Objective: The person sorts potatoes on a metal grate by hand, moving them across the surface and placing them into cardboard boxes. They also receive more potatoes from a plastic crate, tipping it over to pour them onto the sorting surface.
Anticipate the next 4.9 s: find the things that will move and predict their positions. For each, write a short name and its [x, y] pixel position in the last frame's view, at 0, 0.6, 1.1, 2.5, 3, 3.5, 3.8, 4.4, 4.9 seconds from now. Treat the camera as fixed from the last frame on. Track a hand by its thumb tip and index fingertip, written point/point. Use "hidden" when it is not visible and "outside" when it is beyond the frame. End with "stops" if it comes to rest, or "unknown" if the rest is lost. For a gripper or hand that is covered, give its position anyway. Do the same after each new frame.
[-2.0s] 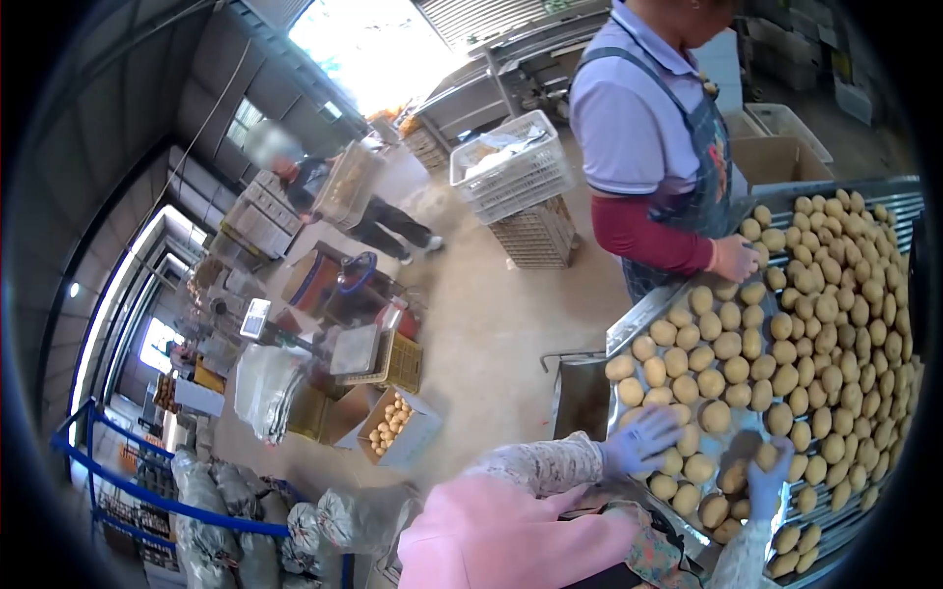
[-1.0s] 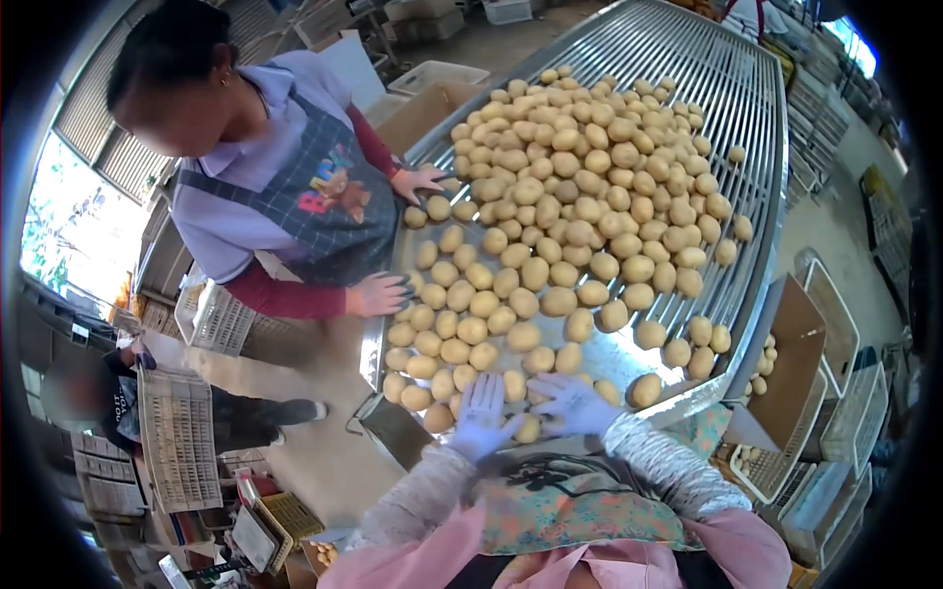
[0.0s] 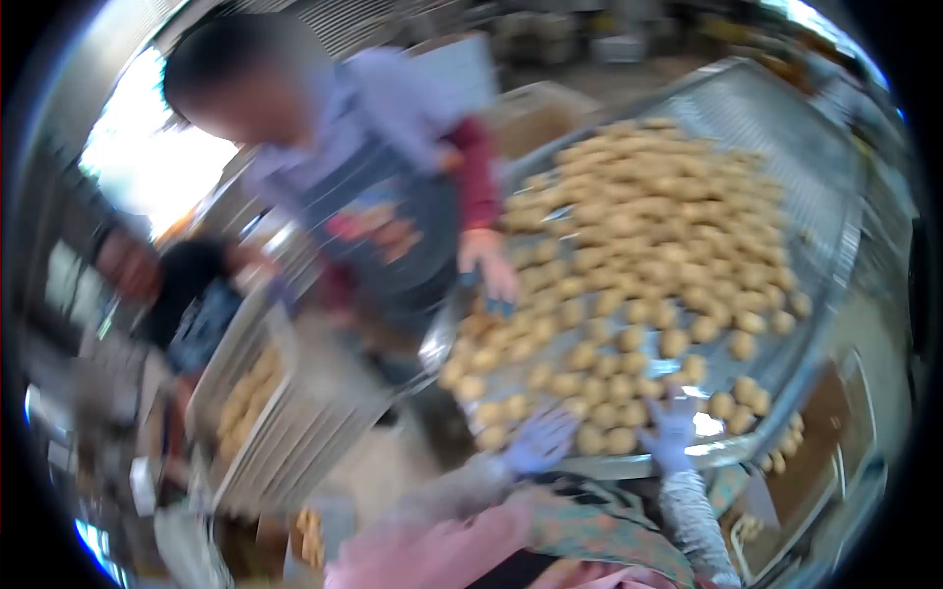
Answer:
left hand: [563, 446]/[572, 427] [502, 456]/[502, 442] [526, 441]/[506, 413] [452, 380]/[440, 376] [457, 378]/[440, 375] [458, 375]/[436, 374] [462, 374]/[436, 373] [460, 374]/[432, 366] [481, 367]/[447, 356]

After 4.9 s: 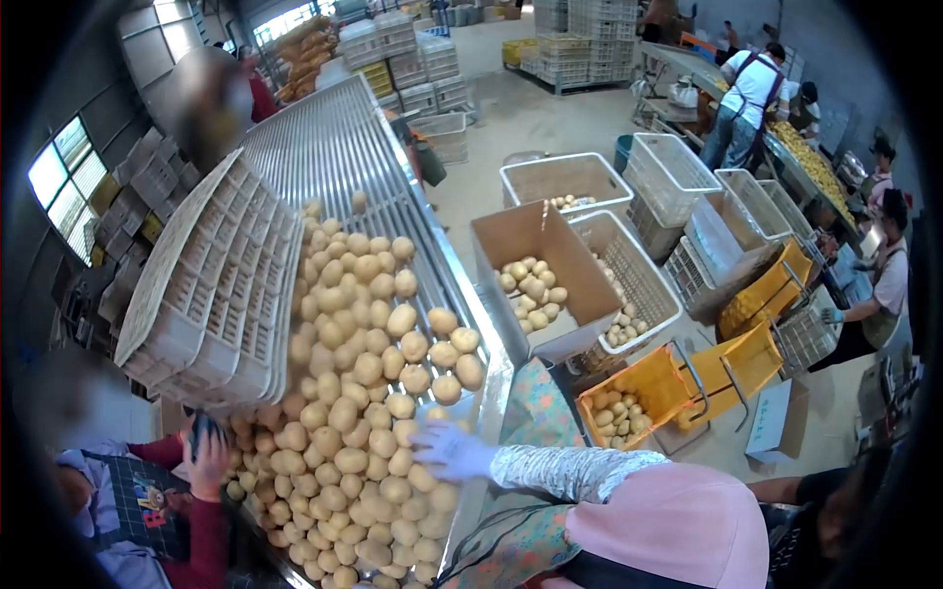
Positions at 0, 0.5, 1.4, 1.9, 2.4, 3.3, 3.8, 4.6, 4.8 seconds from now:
large oblong potato: [376, 509] [376, 509] [376, 509] [395, 507] [431, 468] [495, 433] hidden hidden hidden
left hand: [353, 574]/outside [358, 581]/outside [420, 534]/[367, 532] [417, 511]/[365, 508] [436, 512]/[395, 495] [434, 510]/[392, 498] [425, 550]/[387, 543] [425, 559]/[388, 554] [420, 557]/[386, 553]
right hand: [431, 468]/[417, 457] [430, 471]/[414, 459] [435, 498]/[424, 506] [418, 504]/[399, 476] [432, 441]/[417, 448] [491, 410]/[474, 421] [442, 483]/[415, 465] [449, 521]/[427, 526] [445, 525]/[425, 528]

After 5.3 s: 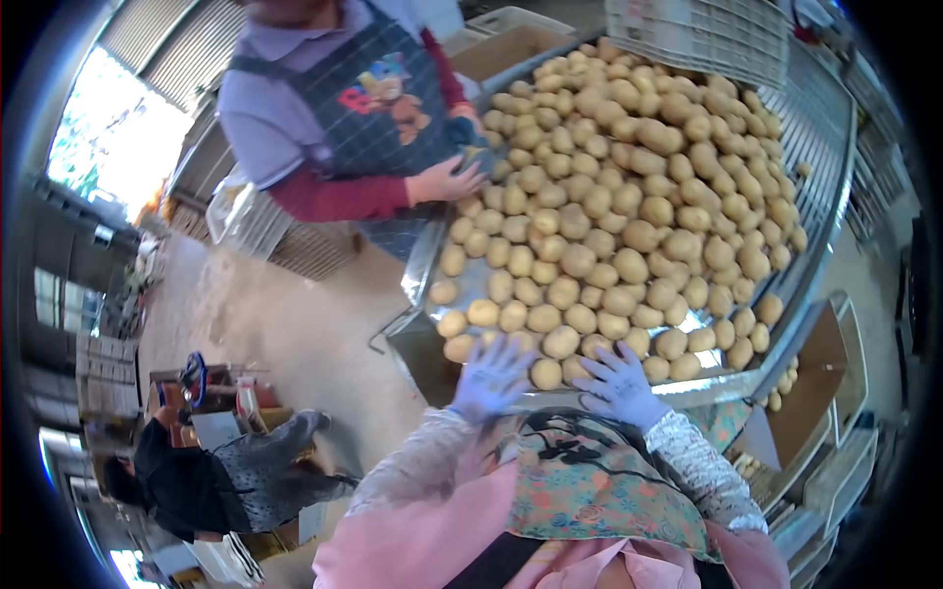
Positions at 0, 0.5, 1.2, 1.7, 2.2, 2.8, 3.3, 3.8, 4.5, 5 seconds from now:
yellow potato: hidden hidden hidden [640, 314] [706, 334] hidden hidden hidden hidden hidden
yellow potato: hidden hidden hidden hidden hidden [652, 344] [721, 376] hidden hidden hidden
left hand: [525, 384]/[529, 351] [551, 354]/[551, 321] [525, 337]/[523, 305] [534, 349]/[524, 312] [588, 357]/[589, 316] [606, 319]/[607, 286] [606, 387]/[620, 349] [610, 392]/[627, 355] [586, 394]/[604, 357] [562, 382]/[576, 350]
right hand: [586, 402]/[577, 383] [558, 406]/[542, 398] [591, 306]/[589, 280] [629, 319]/[639, 295] [693, 369]/[709, 337] [638, 360]/[640, 341] [739, 370]/[729, 357] [661, 317]/[669, 289] [623, 377]/[640, 339] [650, 355]/[649, 339]

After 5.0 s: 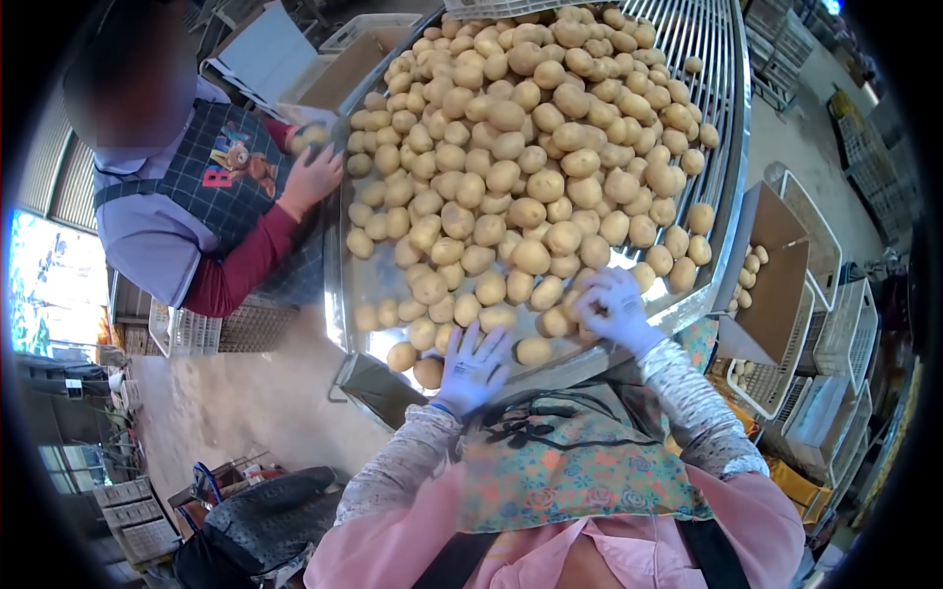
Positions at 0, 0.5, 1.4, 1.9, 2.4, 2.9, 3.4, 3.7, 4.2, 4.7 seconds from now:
yellow potato: hidden hidden hidden hidden hidden [575, 326] [586, 300] hidden hidden hidden
left hand: [507, 373]/[508, 339] [528, 368]/[528, 330] [498, 384]/[492, 346] [496, 297]/[471, 262] [509, 271]/[476, 257] [522, 367]/[514, 325] [486, 378]/[471, 337] [493, 337]/[472, 301] [451, 389]/[430, 354] [485, 371]/[465, 330]
right hand: [581, 318]/[573, 304] [554, 291]/[549, 263] [548, 350]/[536, 332] [548, 349]/[530, 325] [547, 347]/[531, 320] [580, 308]/[564, 301] [578, 312]/[580, 279] [549, 346]/[534, 313] [546, 353]/[529, 328] [546, 353]/[533, 320]

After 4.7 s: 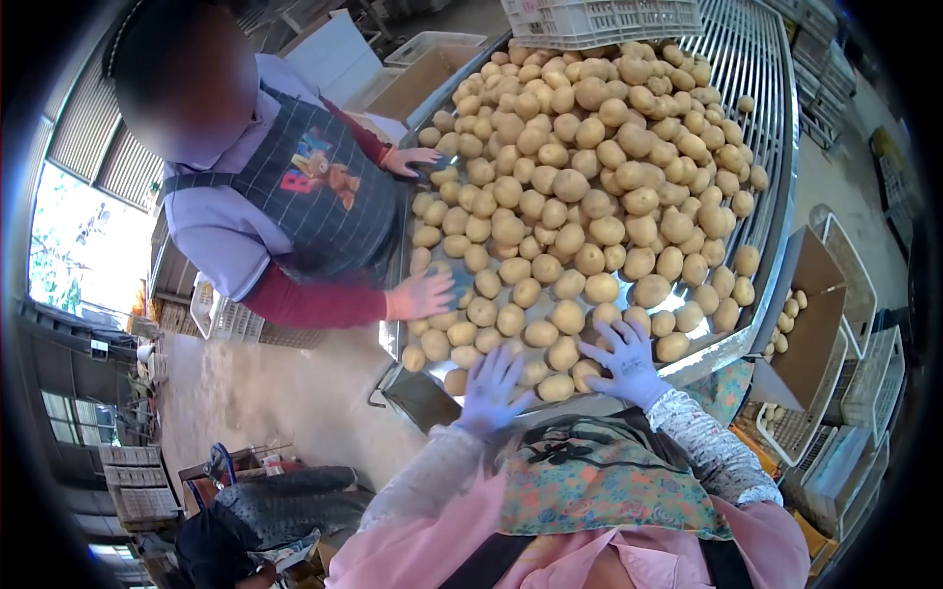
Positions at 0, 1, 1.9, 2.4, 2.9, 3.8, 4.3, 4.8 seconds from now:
left hand: [531, 391]/[517, 351] [620, 348]/[603, 305] [494, 349]/[487, 326] [421, 295]/[450, 271] [425, 300]/[448, 279] [431, 304]/[458, 282] [417, 314]/[444, 295] [422, 276]/[449, 261]
right hand: [591, 380]/[583, 347] [630, 330]/[618, 306] [602, 371]/[598, 325] [600, 368]/[599, 327] [601, 370]/[600, 327] [600, 369]/[600, 326] [579, 389]/[561, 370] [568, 393]/[551, 375]

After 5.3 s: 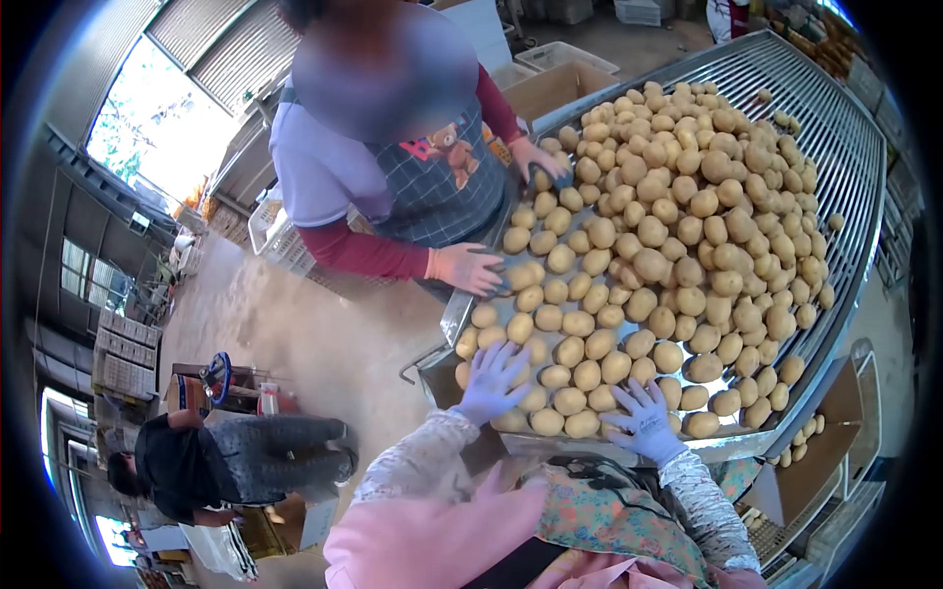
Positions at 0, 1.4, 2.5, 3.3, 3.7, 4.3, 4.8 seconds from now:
left hand: [529, 387]/[530, 350] [559, 411]/[569, 369] [565, 430]/[572, 389] [606, 366]/[599, 330] [537, 391]/[534, 352] [572, 419]/[587, 394] [589, 376]/[584, 341]
right hand: [610, 433]/[605, 415] [654, 413]/[654, 389] [617, 429]/[614, 415] [761, 420]/[788, 402] [624, 421]/[635, 383] [652, 309]/[659, 303] [745, 440]/[743, 431]

